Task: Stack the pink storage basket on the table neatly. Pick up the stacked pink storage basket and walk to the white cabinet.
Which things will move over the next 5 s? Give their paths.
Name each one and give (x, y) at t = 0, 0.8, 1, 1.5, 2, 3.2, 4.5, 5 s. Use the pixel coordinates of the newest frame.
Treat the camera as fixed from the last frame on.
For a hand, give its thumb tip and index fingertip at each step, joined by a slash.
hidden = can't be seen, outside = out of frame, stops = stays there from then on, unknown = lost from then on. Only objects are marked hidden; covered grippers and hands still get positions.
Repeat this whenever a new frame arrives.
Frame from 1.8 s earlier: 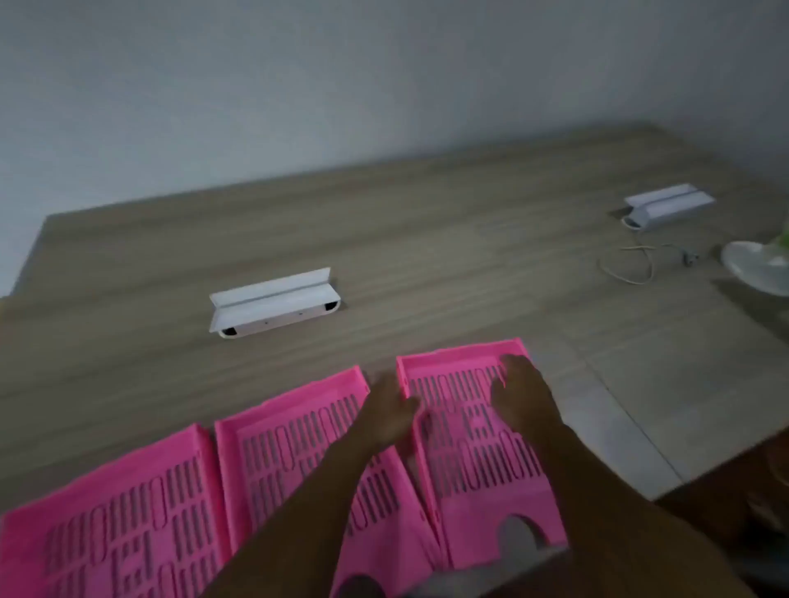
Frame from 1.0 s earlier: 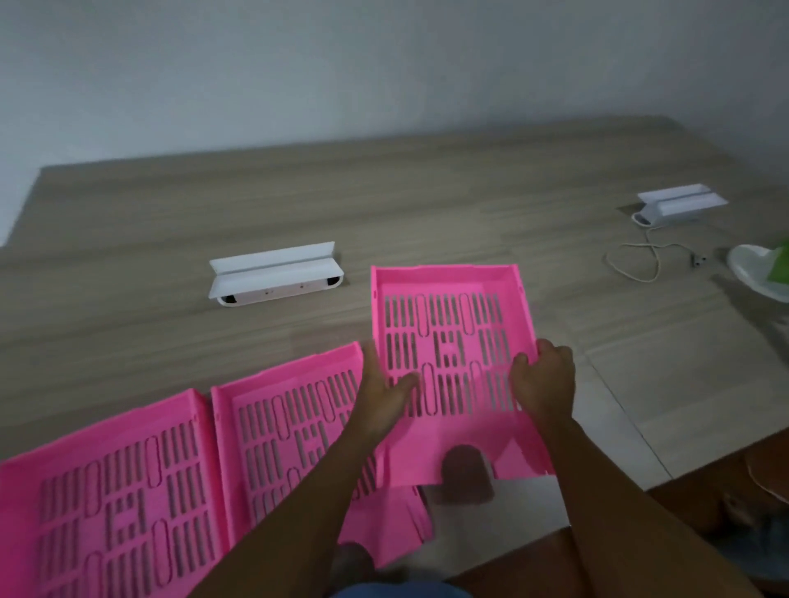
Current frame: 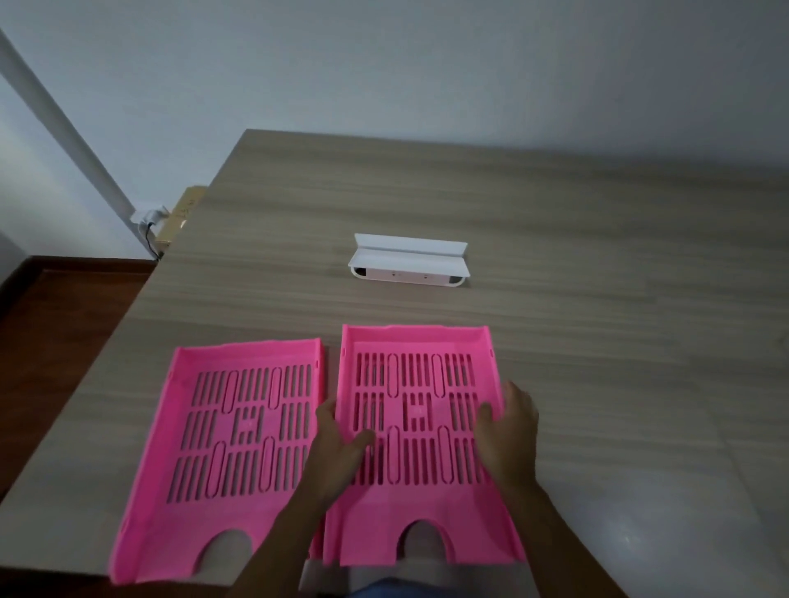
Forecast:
pink slotted plastic tray: (237, 446) (214, 453) (172, 428) (399, 394) (423, 428) (284, 473) hidden hidden
left hand: (385, 425)/(342, 389) (154, 479)/(150, 467) (121, 445)/(99, 452) (343, 410)/(314, 394) (361, 436)/(338, 423) (202, 478)/(221, 469) unknown
right hand: (486, 404)/(490, 391) (273, 436)/(312, 407) (259, 394)/(274, 365) (496, 380)/(488, 372) (507, 413)/(502, 405) (361, 395)/(338, 421) unknown

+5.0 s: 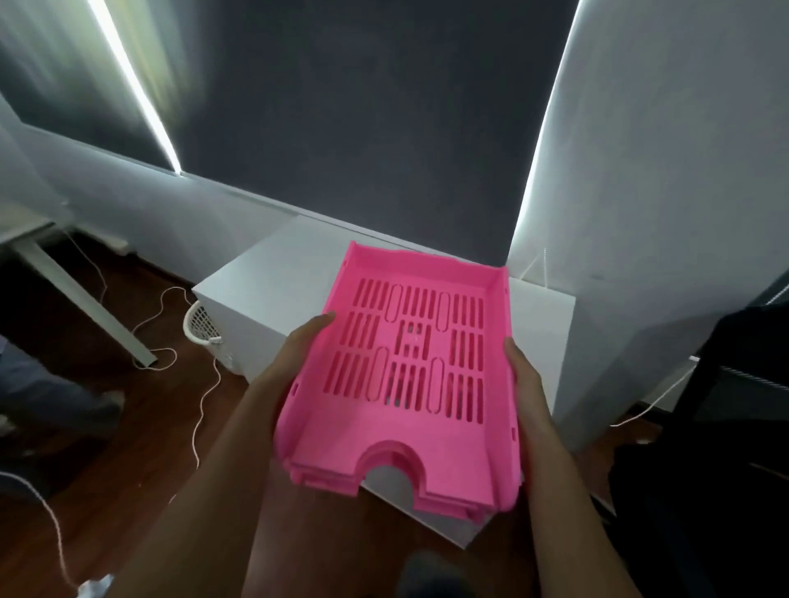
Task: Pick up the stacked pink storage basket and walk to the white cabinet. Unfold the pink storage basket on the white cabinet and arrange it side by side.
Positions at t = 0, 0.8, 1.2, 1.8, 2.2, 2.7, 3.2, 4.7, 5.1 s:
pink slotted plastic tray: (404, 380) (407, 308) (416, 307) (376, 295) (376, 295) (376, 295) (403, 317) (321, 307) (308, 299)
pink slotted plastic tray: (404, 395) (393, 295) (395, 287) (385, 288) stops
pink slotted plastic tray: (407, 363) (403, 278) (407, 275) (493, 307) (543, 359) (522, 365) (546, 367) stops
left hand: (333, 318)/(350, 335) (345, 209)/(361, 227) (352, 205)/(366, 204) (445, 216)/(448, 208) (509, 279)/(494, 270) (501, 276)/(493, 254) (388, 215)/(381, 201) (271, 216)/(273, 204) (347, 246)/(340, 232)
right hand: (501, 341)/(470, 348) (446, 234)/(432, 248) (443, 236)/(439, 226) (551, 272)/(550, 257) (623, 327)/(619, 308) (603, 322)/(605, 322) (481, 248)/(494, 245) (330, 227)/(352, 225) (415, 252)/(437, 248)

